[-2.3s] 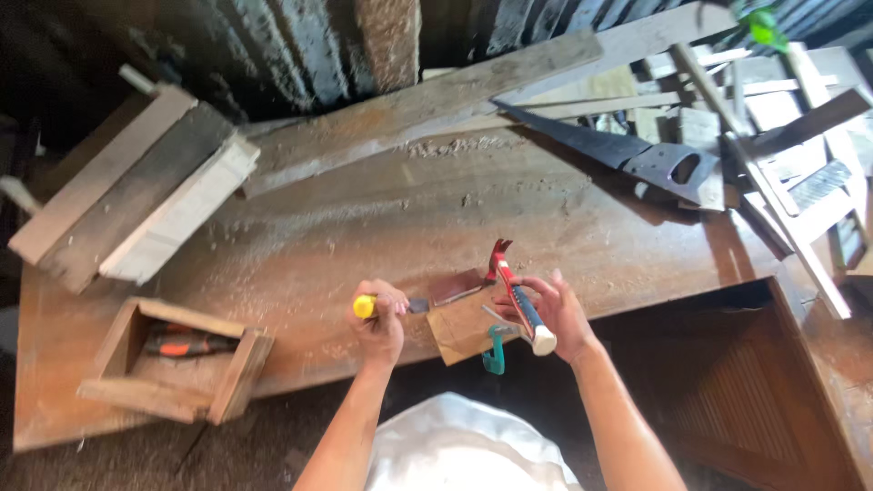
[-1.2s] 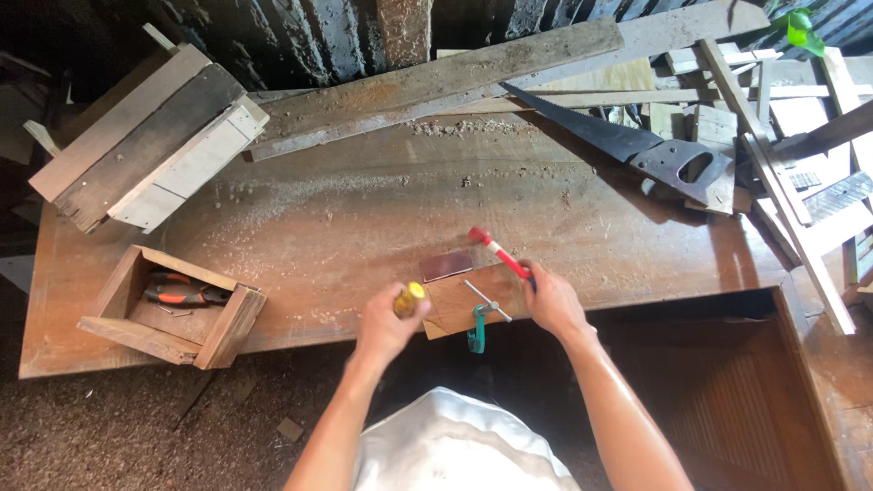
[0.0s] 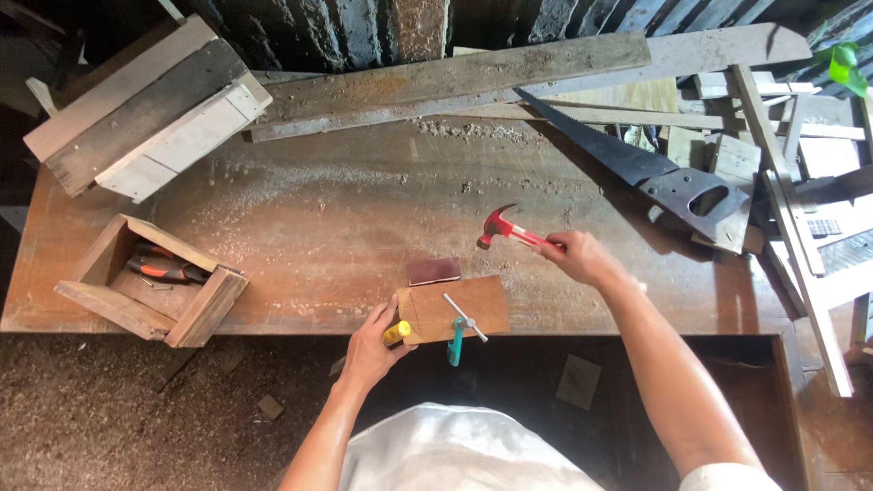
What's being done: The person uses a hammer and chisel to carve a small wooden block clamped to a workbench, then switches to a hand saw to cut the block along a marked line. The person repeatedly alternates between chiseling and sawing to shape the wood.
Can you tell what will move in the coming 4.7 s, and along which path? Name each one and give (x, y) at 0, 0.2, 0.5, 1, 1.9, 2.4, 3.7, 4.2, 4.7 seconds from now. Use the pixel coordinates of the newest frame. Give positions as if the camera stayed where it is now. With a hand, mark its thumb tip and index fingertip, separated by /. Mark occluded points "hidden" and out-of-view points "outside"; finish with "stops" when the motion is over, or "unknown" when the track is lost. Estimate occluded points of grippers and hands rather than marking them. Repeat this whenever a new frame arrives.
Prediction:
red claw hammer: (548, 247) (551, 254) (553, 262) (557, 260) (564, 264) (562, 255) (560, 275) (567, 268) (563, 284)
right hand: (540, 249)/(546, 248) (539, 259)/(547, 257) (542, 261)/(546, 258) (547, 260)/(553, 256) (552, 266)/(555, 264) (550, 259)/(557, 257) (547, 275)/(553, 268) (552, 273)/(561, 268) (548, 279)/(552, 276)

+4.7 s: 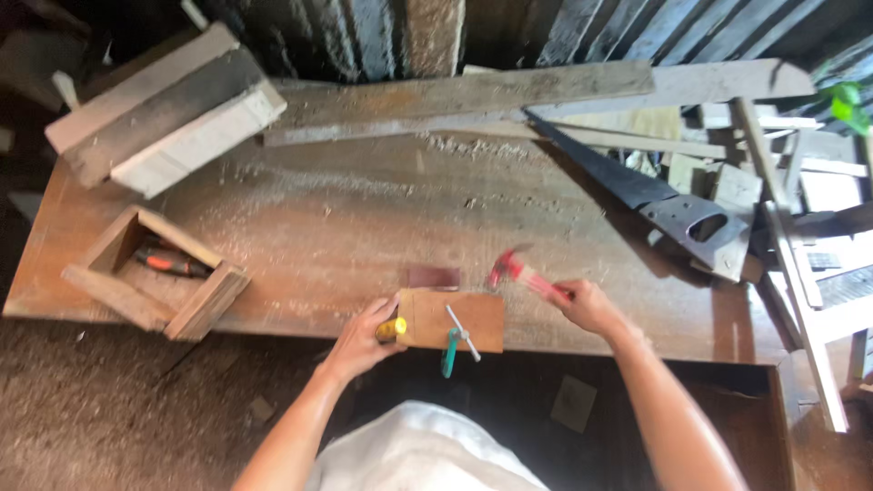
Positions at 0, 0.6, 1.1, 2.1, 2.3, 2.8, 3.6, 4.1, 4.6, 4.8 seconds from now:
red claw hammer: (557, 295) (534, 304) (505, 313) stops
yellow-handled chisel: (386, 331) (375, 320) (345, 297) (336, 284) stops
left hand: (402, 348)/(397, 292) (398, 340)/(384, 295) (346, 272)/(345, 293) (300, 262)/(317, 279) (297, 262)/(314, 279) (293, 267)/(310, 283) (295, 269)/(312, 284) (293, 270)/(310, 285) (297, 271)/(314, 286) (305, 270)/(321, 286)
right hand: (542, 288)/(547, 286) (530, 308)/(537, 311) (497, 320)/(508, 319) (482, 324)/(502, 319) stops

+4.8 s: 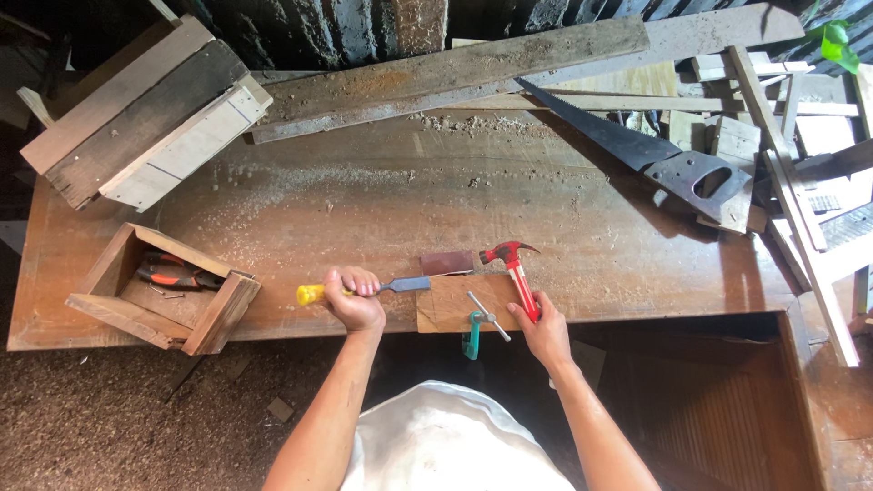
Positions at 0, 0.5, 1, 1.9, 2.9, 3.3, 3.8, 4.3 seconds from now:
red claw hammer: (527, 296) (526, 293) (526, 293) (528, 293) (540, 258) (506, 254) (435, 323) (468, 304)
yellow-handled chisel: (363, 288) (372, 295) (373, 287) (379, 279) (380, 289) (380, 288) (409, 283) (385, 294)
left hand: (331, 272)/(348, 287) (357, 283)/(366, 295) (357, 269)/(367, 284) (375, 257)/(385, 275) (379, 265)/(387, 283) (380, 264)/(386, 283) (397, 266)/(401, 286) (402, 275)/(409, 272)
right hand: (510, 307)/(528, 300) (510, 305)/(528, 298) (510, 304)/(528, 297) (510, 303)/(528, 296) (532, 267)/(541, 260) (501, 275)/(511, 253) (436, 339)/(426, 293) (465, 327)/(468, 286)

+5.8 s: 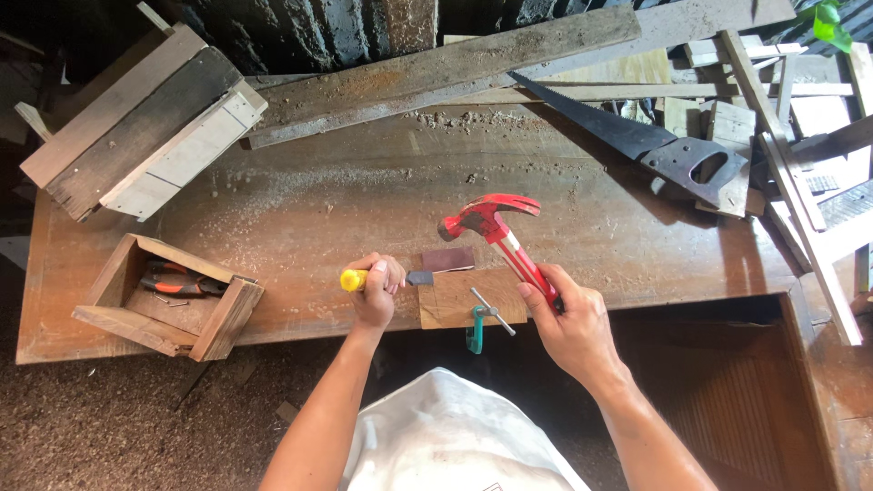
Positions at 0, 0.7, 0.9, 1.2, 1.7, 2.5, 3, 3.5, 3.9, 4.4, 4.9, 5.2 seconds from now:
red claw hammer: (532, 276) (527, 279) (526, 281) (526, 280) (534, 270) (529, 266) (543, 272) (646, 231) (532, 321) (565, 305) (543, 304) (531, 312)
yellow-handled chisel: (385, 280) (387, 286) (389, 283) (391, 285) (390, 288) (391, 292) (398, 288) (406, 282) (423, 282) (424, 273) (438, 270) (434, 276)
left hand: (383, 265)/(382, 286) (387, 276)/(387, 293) (390, 270)/(391, 289) (394, 276)/(395, 291) (399, 273)/(399, 290) (416, 272)/(417, 283) (425, 269)/(424, 281) (430, 266)/(424, 280) (453, 273)/(447, 275) (446, 257)/(435, 274) (458, 266)/(455, 270) (459, 263)/(450, 274)
right hand: (522, 287)/(532, 270) (519, 291)/(528, 273) (517, 293)/(526, 275) (518, 292)/(527, 275) (527, 286)/(536, 252) (546, 272)/(527, 263) (542, 281)/(526, 270) (603, 317)/(629, 328) (559, 343)/(574, 341) (563, 321)/(568, 322) (568, 327)/(585, 336) (569, 336)/(581, 343)

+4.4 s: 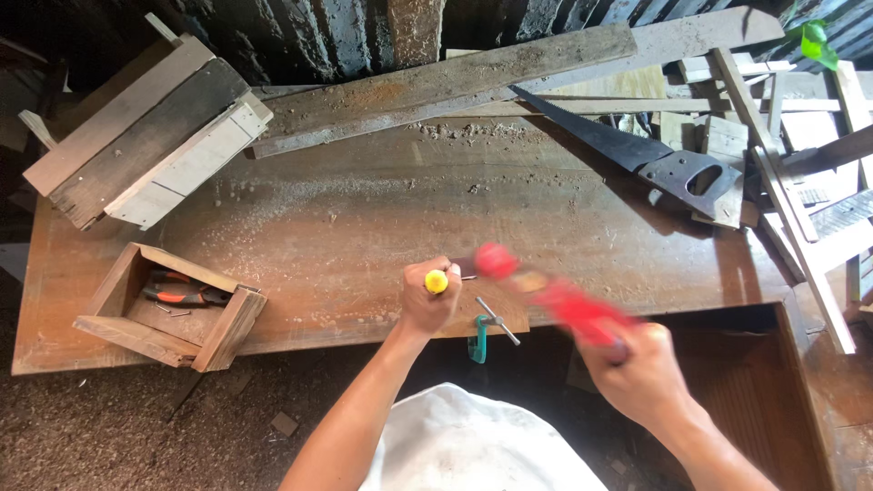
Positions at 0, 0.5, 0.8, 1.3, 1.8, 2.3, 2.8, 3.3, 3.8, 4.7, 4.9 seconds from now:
red claw hammer: (580, 314) (555, 313) (544, 321) (572, 325) (549, 312) (545, 237) (511, 231) stops
yellow-handled chisel: (436, 282) (450, 279) (446, 285) (455, 287) (448, 279) (373, 255) (392, 243) stops
hand saw: (641, 154) (641, 154) (641, 154) (641, 154) (641, 154) (641, 154) (641, 154) (641, 154) (632, 156) (614, 182) (598, 188)
left hand: (455, 266)/(444, 283) (468, 275)/(465, 279) (469, 272)/(460, 283) (472, 274)/(464, 285) (474, 272)/(473, 276) (362, 248)/(374, 252) (395, 247)/(403, 262) (527, 215)/(525, 218) (594, 209)/(589, 213) (616, 225)/(610, 231) (620, 227)/(615, 233)
right hand: (575, 329)/(579, 330) (579, 336)/(596, 344) (580, 344)/(592, 351) (575, 339)/(587, 343) (587, 337)/(594, 334) (547, 274)/(558, 272) (526, 253)/(531, 244) (626, 221)/(652, 192) (656, 223)/(684, 188) (645, 241)/(657, 229) (631, 247)/(640, 237)

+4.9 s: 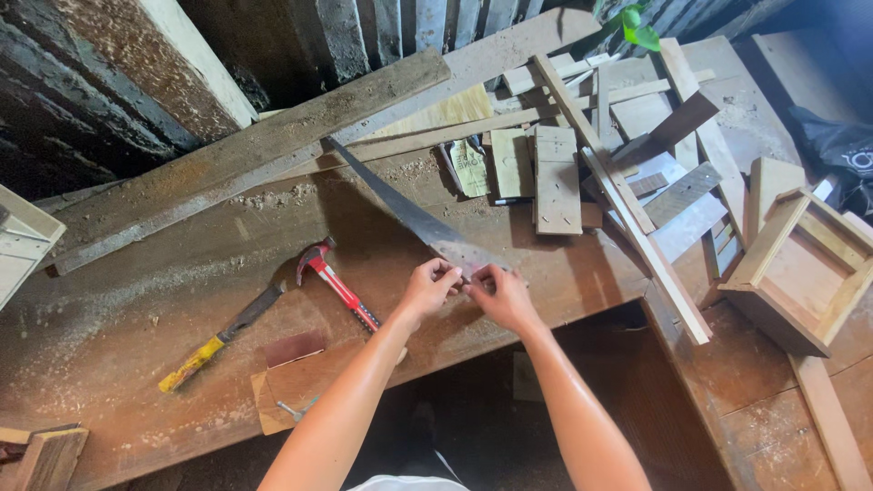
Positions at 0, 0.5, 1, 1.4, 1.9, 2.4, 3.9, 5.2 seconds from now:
hand saw: (428, 230) (375, 300) (240, 376) (248, 401) (245, 403) (246, 402) (251, 419) (250, 441)
left hand: (458, 267)/(457, 272) (361, 306)/(357, 325) (218, 385)/(217, 380) (245, 417)/(224, 374) (255, 428)/(225, 361) (256, 426)/(232, 363) stops
right hand: (468, 288)/(479, 273) (400, 354)/(414, 350) outside outside outside outside outside outside

